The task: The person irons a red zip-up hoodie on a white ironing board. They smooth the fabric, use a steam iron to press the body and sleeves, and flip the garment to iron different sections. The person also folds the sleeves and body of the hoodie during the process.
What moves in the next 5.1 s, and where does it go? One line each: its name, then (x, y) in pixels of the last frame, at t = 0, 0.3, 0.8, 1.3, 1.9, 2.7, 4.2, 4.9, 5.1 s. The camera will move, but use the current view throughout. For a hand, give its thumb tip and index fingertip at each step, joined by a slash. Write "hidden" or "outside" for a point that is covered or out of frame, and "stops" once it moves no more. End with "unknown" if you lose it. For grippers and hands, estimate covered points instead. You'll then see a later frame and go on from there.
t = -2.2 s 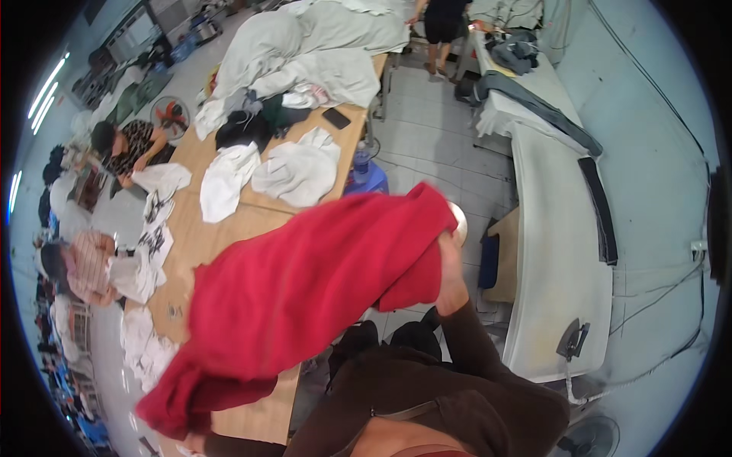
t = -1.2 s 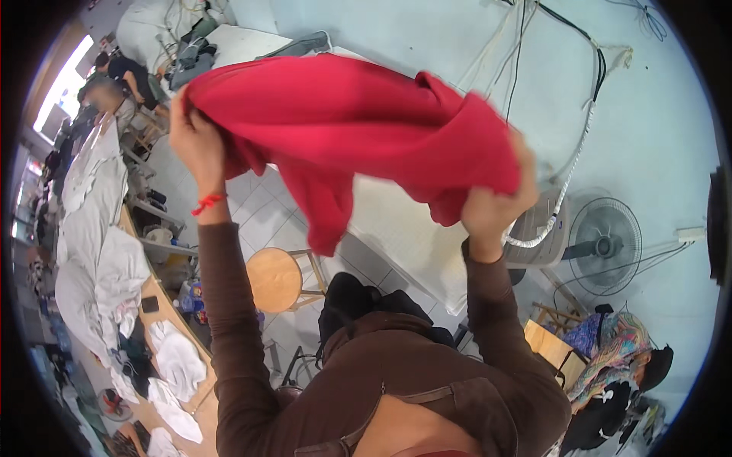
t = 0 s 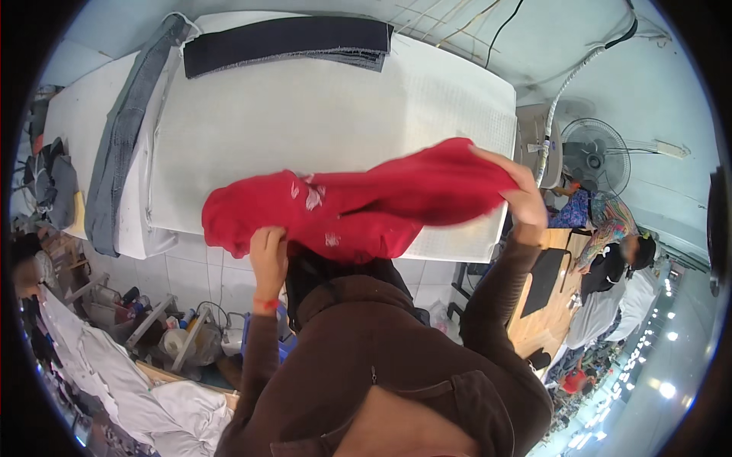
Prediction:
red zip-up hoodie: (349, 208) (371, 217) (378, 245) (354, 398) (313, 138) (306, 163) (301, 167) (296, 169) (298, 158)
left hand: (286, 239)/(283, 230) (250, 251)/(238, 243) (209, 265)/(201, 253) unknown
right hand: (489, 181)/(473, 155) (491, 164)/(481, 150) (545, 176)/(527, 162) unknown

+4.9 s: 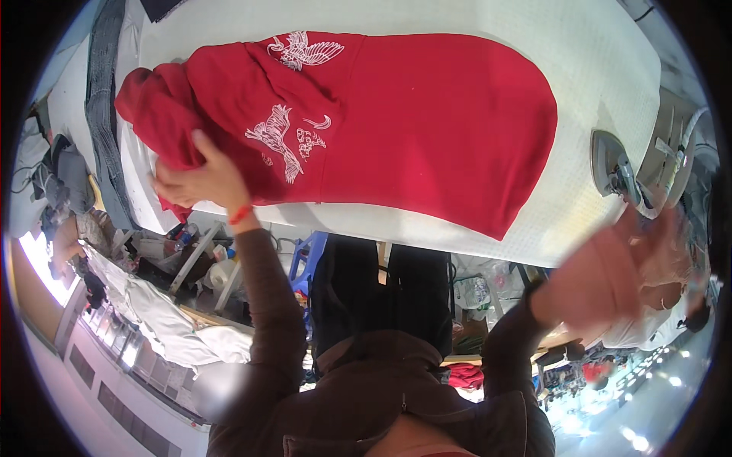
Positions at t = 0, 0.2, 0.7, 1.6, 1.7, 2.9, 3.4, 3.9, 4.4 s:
red zip-up hoodie: (341, 123) (340, 119) (350, 127) (357, 110) (358, 111) (358, 108) (373, 123) (364, 121) (371, 128)
left hand: (190, 135)/(160, 158) (175, 144)/(165, 157) (340, 35)/(330, 21) (404, 191)/(385, 125) (406, 193)/(387, 125) (398, 198)/(387, 126) (392, 196)/(385, 151) (391, 190)/(391, 177) (340, 222)/(339, 216)
right hand: (630, 268)/(654, 203) (514, 118)/(529, 88) (506, 115)/(522, 86) (423, 179)/(426, 170) (423, 178)/(426, 170) (457, 83)/(457, 80) (488, 181)/(492, 181) (486, 184)/(490, 184) (568, 246)/(565, 246)

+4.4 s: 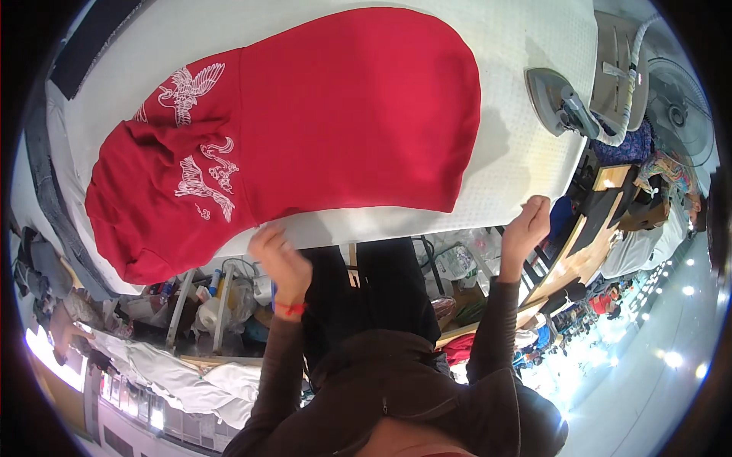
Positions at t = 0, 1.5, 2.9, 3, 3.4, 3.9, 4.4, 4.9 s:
red zip-up hoodie: (286, 137) (279, 133) (309, 117) (304, 125) (283, 131) (255, 140) (245, 145) (284, 136)
steam iron: (558, 103) (558, 103) (558, 103) (558, 103) (557, 101) (338, 113) (335, 44) (467, 84)
left hand: (283, 240)/(279, 234) (258, 217)/(256, 215) (495, 133)/(483, 94) (504, 146)/(499, 109) (473, 188)/(474, 158) (195, 105)/(186, 81) (181, 117)/(173, 97) (174, 125)/(166, 104)
right hand: (529, 196)/(526, 197) (451, 191)/(460, 186) (550, 158)/(559, 154) (574, 126)/(588, 115) (563, 104)/(568, 101) (320, 140)/(356, 123) (326, 34)/(372, 38) (475, 69)/(493, 87)

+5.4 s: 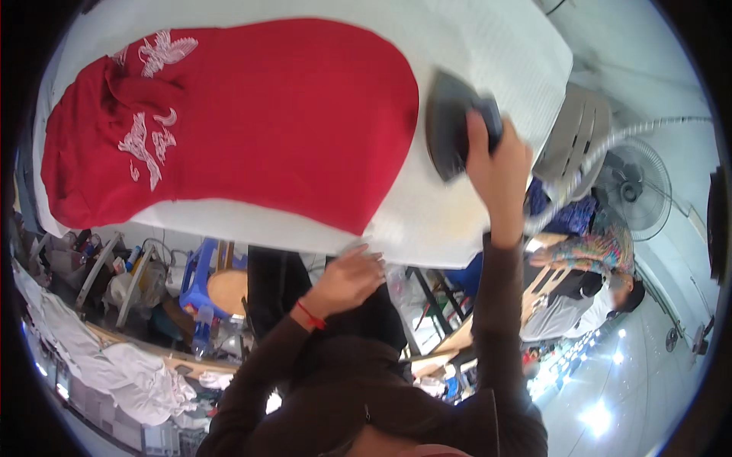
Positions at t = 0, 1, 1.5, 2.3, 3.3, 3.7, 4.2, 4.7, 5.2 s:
red zip-up hoodie: (234, 123) (204, 125) (160, 127) (202, 119) (234, 113) (235, 120) (236, 121) (223, 121) (231, 149)
steam iron: (457, 123) (328, 187) (227, 174) (336, 51) (440, 163) (374, 130) (406, 249) (391, 100) (396, 94)
left hand: (379, 272)/(382, 262) (137, 191)/(134, 189) (138, 192)/(137, 187) (135, 194)/(133, 188) (126, 190)/(128, 183) (129, 193)/(132, 187) (130, 192)/(132, 185) (297, 240)/(301, 234) (365, 236)/(363, 230)
right hand: (467, 114)/(483, 128) (314, 220)/(338, 206) (220, 216)/(237, 193) (325, 26)/(358, 50) (450, 152)/(455, 164) (355, 132)/(393, 138) (396, 265)/(419, 256) (396, 93)/(416, 91) (385, 61)/(414, 79)

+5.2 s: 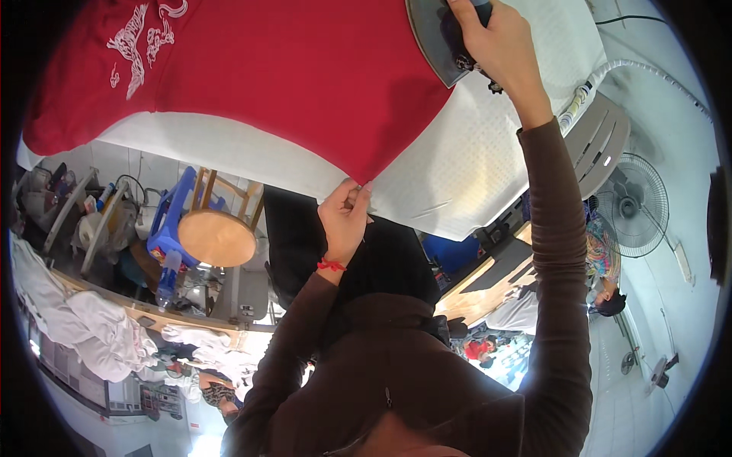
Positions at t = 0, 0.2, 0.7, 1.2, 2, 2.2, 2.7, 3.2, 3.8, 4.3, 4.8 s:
red zip-up hoodie: (234, 57) (233, 65) (232, 66) (224, 64) (226, 60) (226, 60) (226, 60) (219, 24) hidden outside outside
steam iron: (446, 34) (438, 42) (400, 106) (318, 35) (366, 146) (379, 175) (500, 136) (503, 143) stops
left hand: (369, 187)/(366, 179) (366, 189)/(364, 181) (369, 190)/(363, 184) (370, 191)/(367, 182) (296, 215)/(298, 206) (254, 220)/(256, 210) (172, 225)/(160, 216) (112, 125)/(102, 89) unknown
right hand: outside/(469, 25) (436, 12)/(458, 29) (377, 128)/(416, 123) (273, 6)/(319, 2) (335, 184)/(374, 170) (357, 214)/(388, 198) (491, 148)/(515, 144) (388, 134)/(389, 143) unknown

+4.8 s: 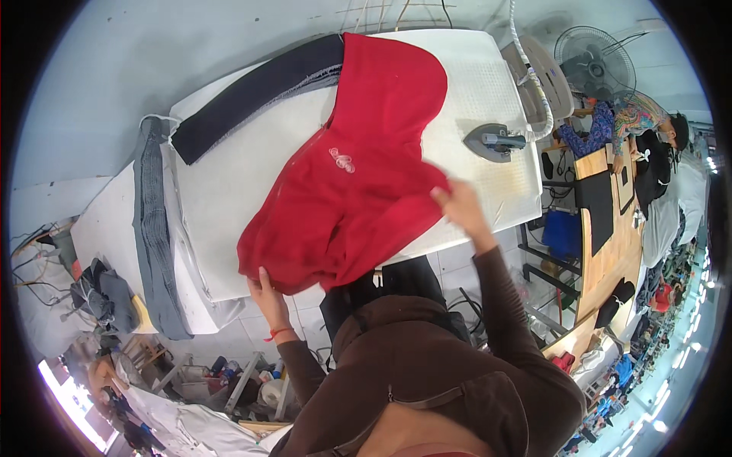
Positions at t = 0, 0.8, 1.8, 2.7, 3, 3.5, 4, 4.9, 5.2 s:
red zip-up hoodie: (355, 177) (368, 179) (386, 173) (263, 239) (347, 219) (341, 222) (303, 216) outside (332, 79)
left hand: (262, 266)/(263, 260) (325, 277)/(315, 266) (309, 241)/(301, 227) unknown
right hand: (434, 192)/(439, 194) (435, 218)/(433, 202) (480, 219)/(490, 205) unknown

